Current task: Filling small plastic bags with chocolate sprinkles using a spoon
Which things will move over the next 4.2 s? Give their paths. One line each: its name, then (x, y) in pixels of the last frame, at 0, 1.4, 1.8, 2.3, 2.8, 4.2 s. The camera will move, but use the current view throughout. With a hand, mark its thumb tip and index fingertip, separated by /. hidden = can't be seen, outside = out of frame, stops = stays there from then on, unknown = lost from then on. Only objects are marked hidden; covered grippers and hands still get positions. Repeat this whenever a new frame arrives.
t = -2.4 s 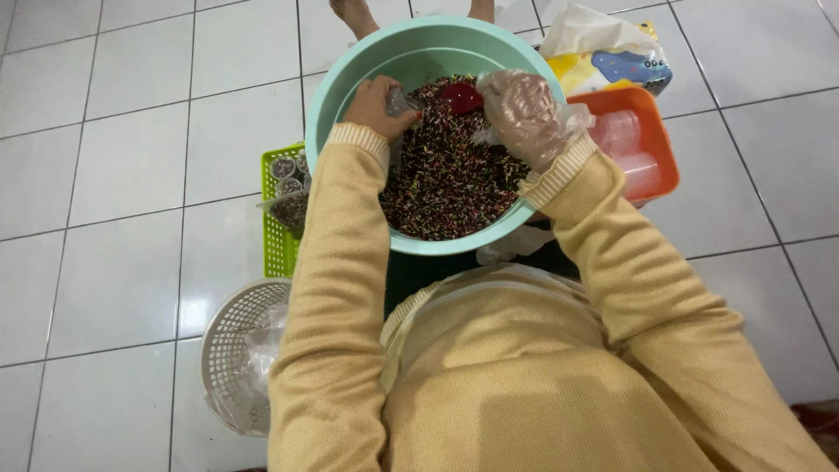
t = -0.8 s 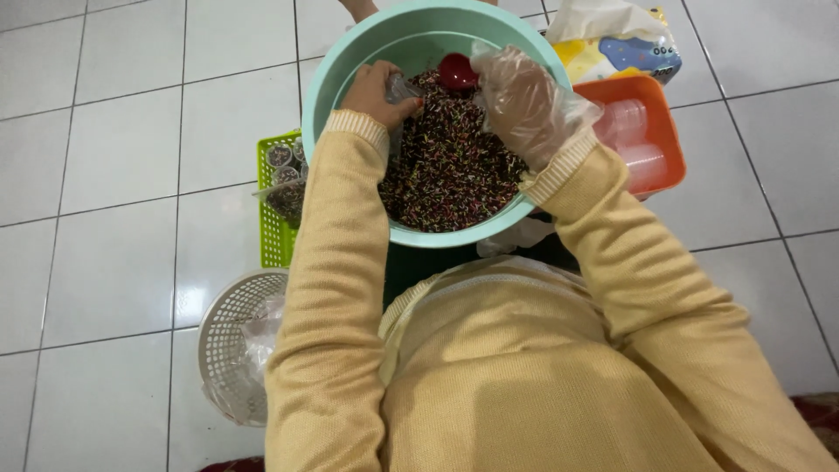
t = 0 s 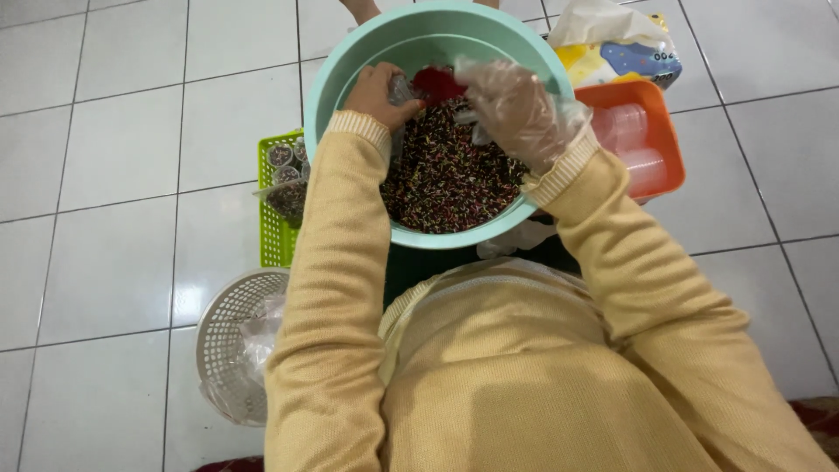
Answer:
red plastic spoon: (438, 85) (456, 84) (459, 85) (453, 81) (444, 79) (461, 75)
right hand: (475, 74)/(461, 70) (489, 76)/(484, 64) (493, 78)/(482, 65) (480, 78)/(472, 68) (480, 66)/(463, 71) (486, 66)/(484, 63)

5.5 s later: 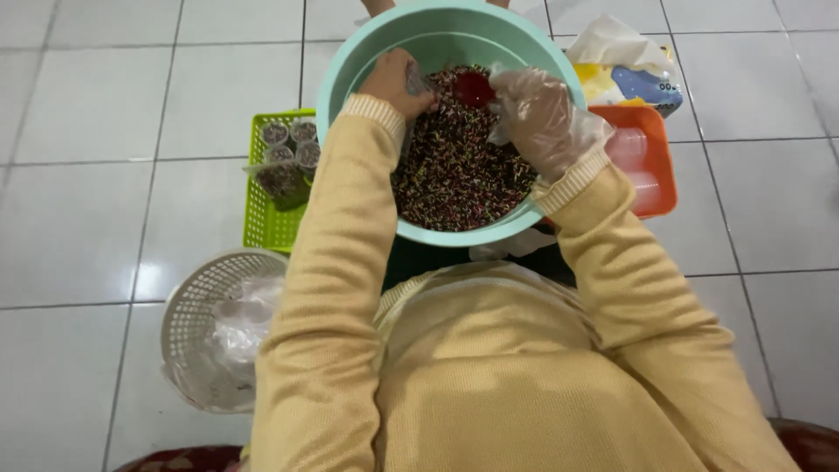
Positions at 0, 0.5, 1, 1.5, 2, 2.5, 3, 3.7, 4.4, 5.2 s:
red plastic spoon: (475, 89) (454, 76) (470, 92) (440, 76) (466, 95) (440, 74) (469, 92) (475, 88) (478, 73) (456, 72)
right hand: (500, 82)/(493, 79) (501, 77)/(482, 78) (497, 93)/(494, 81) (485, 75)/(473, 74) (496, 86)/(485, 85) (494, 77)/(482, 80) (495, 81)/(484, 81) (501, 85)/(492, 75) (512, 66)/(493, 69) (499, 70)/(490, 63)

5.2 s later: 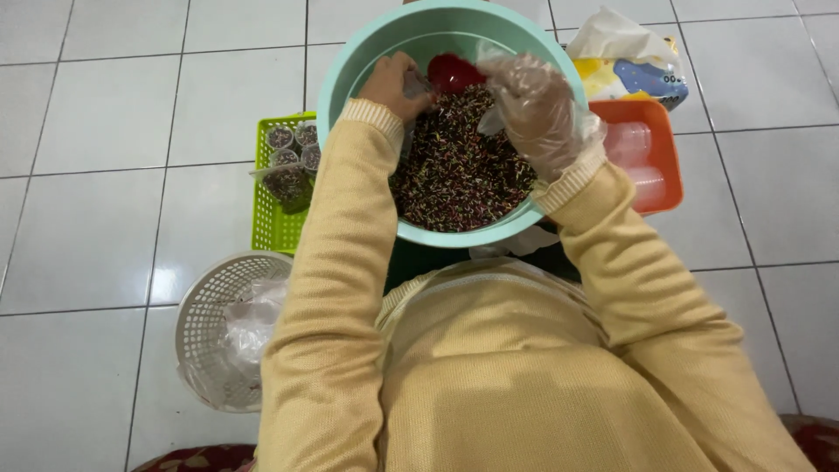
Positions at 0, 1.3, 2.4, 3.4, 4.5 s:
red plastic spoon: (454, 73) (465, 91) (464, 89) (462, 91) (476, 87)
left hand: (431, 99)/(417, 83) (431, 86)/(414, 84) (435, 115)/(414, 66) (433, 111)/(404, 66) (434, 112)/(405, 71)
right hand: (496, 70)/(487, 64) (488, 98)/(478, 79) (479, 107)/(481, 78) (497, 94)/(486, 85) (509, 71)/(498, 72)

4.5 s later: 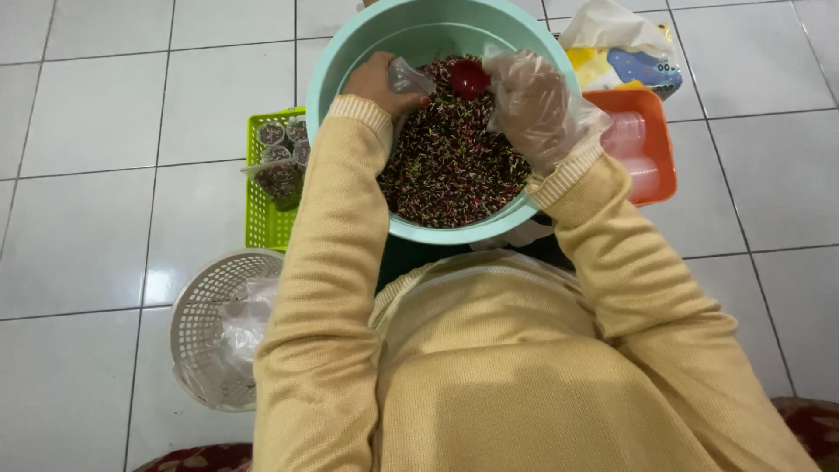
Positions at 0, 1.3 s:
right hand: (503, 61)/(491, 63) (491, 77)/(483, 71)

